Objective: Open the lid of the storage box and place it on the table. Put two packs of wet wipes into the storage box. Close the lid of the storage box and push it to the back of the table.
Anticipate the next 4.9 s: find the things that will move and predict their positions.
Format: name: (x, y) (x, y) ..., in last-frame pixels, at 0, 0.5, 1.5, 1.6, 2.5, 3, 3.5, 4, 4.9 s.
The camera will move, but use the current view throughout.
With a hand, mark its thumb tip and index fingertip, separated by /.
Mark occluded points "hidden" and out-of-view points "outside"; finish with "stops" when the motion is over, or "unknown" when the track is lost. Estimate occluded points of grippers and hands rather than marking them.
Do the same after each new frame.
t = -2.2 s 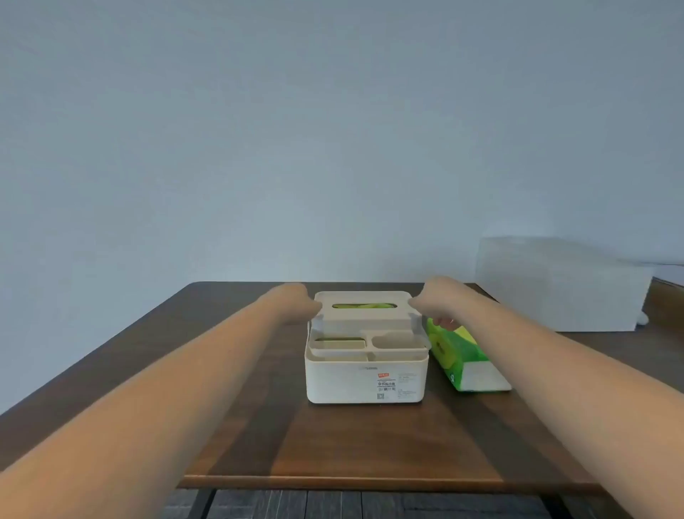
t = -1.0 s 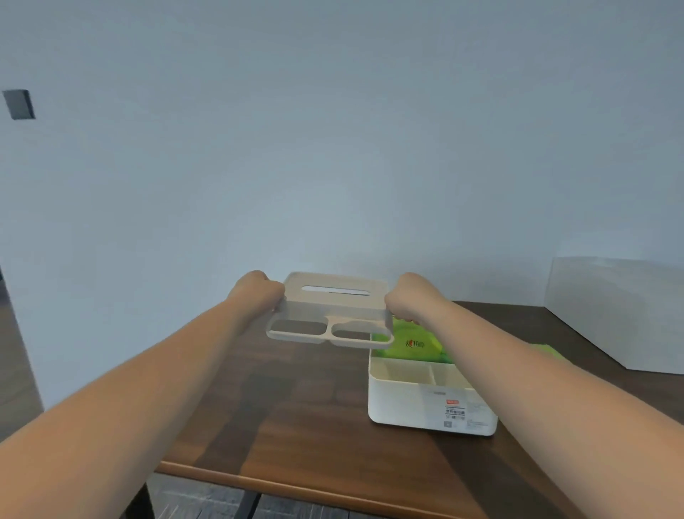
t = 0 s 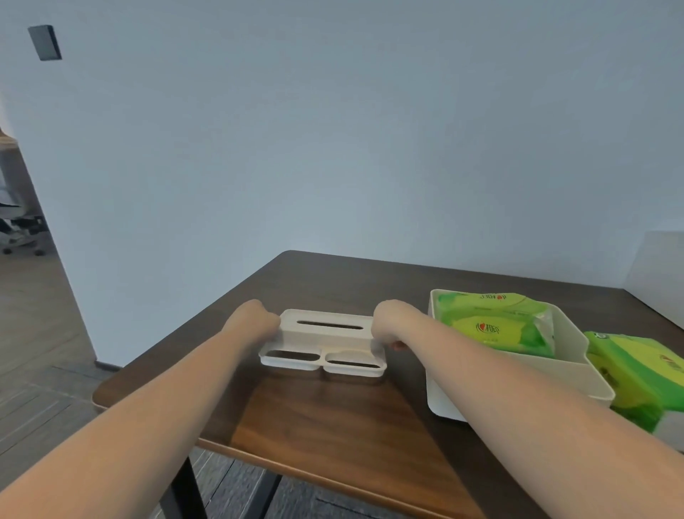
white slotted box lid: (325, 341) (330, 344) (361, 347) (361, 347) (361, 347) (361, 347) (361, 347) (361, 347) (334, 325)
crumpled green wipes pack: (494, 322) (494, 322) (507, 325) (507, 325) (465, 252) (433, 293) (436, 298) stops
full green wipes pack: (639, 380) (639, 380) (672, 400) (671, 400) (584, 271) (520, 310) (519, 329) (525, 323) (525, 323)
left hand: (263, 325)/(266, 326) (281, 313)/(285, 312) (458, 321)/(451, 304) (456, 316)/(450, 305) (402, 251)/(410, 257) (394, 293)/(399, 289) (390, 290)/(380, 271) (333, 287)/(320, 272) (284, 303)/(280, 291)
right hand: (387, 347)/(397, 346) (398, 318)/(397, 334) (592, 373)/(634, 338) (592, 378)/(630, 337) (554, 276)/(566, 220) (501, 329)/(466, 276) (495, 340)/(467, 299) (413, 289)/(410, 283) (366, 309)/(376, 302)

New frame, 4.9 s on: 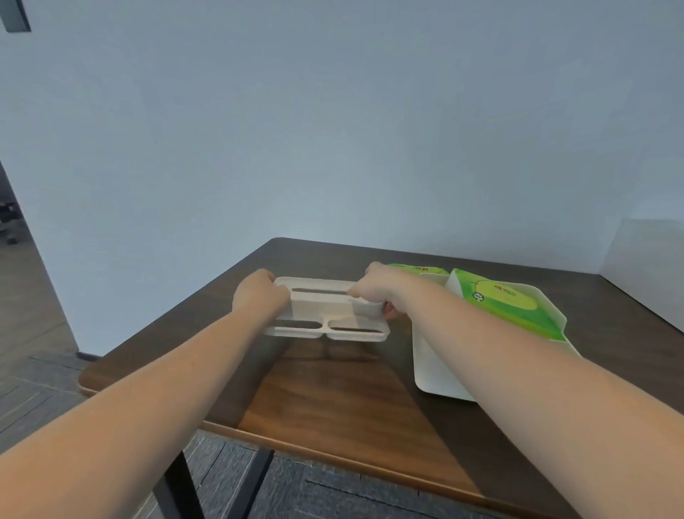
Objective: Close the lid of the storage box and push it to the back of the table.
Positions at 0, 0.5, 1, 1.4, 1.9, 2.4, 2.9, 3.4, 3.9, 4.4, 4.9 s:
white slotted box lid: (325, 307) (404, 264) (499, 306) (501, 315) (491, 315) (490, 315) (507, 315) (506, 318) (504, 316) (556, 303) (594, 267)
white storage box: (481, 351) (481, 351) (481, 351) (481, 351) (481, 351) (481, 351) (489, 362) (488, 364) (486, 363) (537, 351) (580, 306)
full green wipes pack: (507, 305) (507, 305) (507, 305) (507, 305) (507, 305) (507, 305) (507, 305) (507, 305) (510, 304) (564, 290) (600, 256)
left hand: (274, 287)/(270, 276) (338, 236)/(329, 225) (419, 279)/(423, 275) (424, 291)/(431, 293) (414, 297)/(427, 295) (420, 283)/(418, 279) (448, 318)/(447, 324) (424, 323)/(436, 337) (429, 329)/(431, 344) (474, 313)/(475, 325) (529, 276)/(534, 281)
right hand: (356, 291)/(366, 286) (456, 258)/(457, 257) (533, 290)/(557, 295) (531, 294)/(549, 296) (523, 292)/(528, 290) (526, 287)/(534, 283) (555, 340)/(550, 352) (576, 363)/(574, 378) (564, 367)/(550, 360) (622, 352)/(616, 353) (647, 315)/(636, 307)

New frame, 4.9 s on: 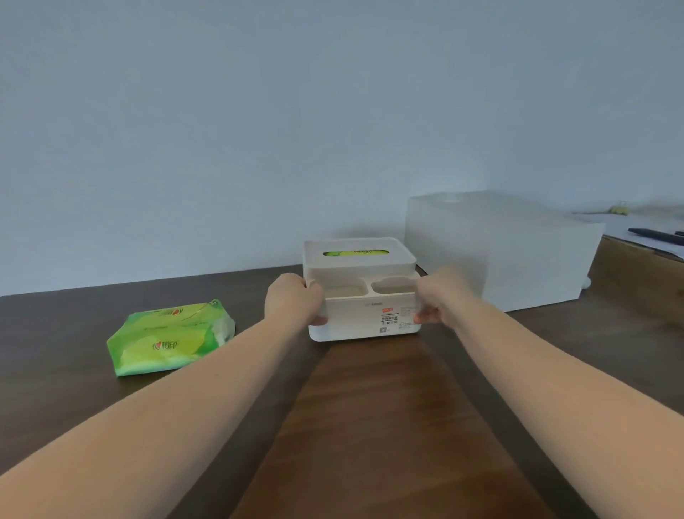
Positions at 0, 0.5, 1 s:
white slotted box lid: (360, 264) (376, 244) (381, 238)
white storage box: (363, 308) (380, 280) (386, 271)
full green wipes pack: (356, 254) (372, 237) (377, 231)
left hand: (306, 288)/(302, 297) (333, 263)/(333, 268) (343, 258)/(342, 262)
right hand: (421, 301)/(412, 293) (430, 261)/(425, 264) (431, 261)/(431, 260)

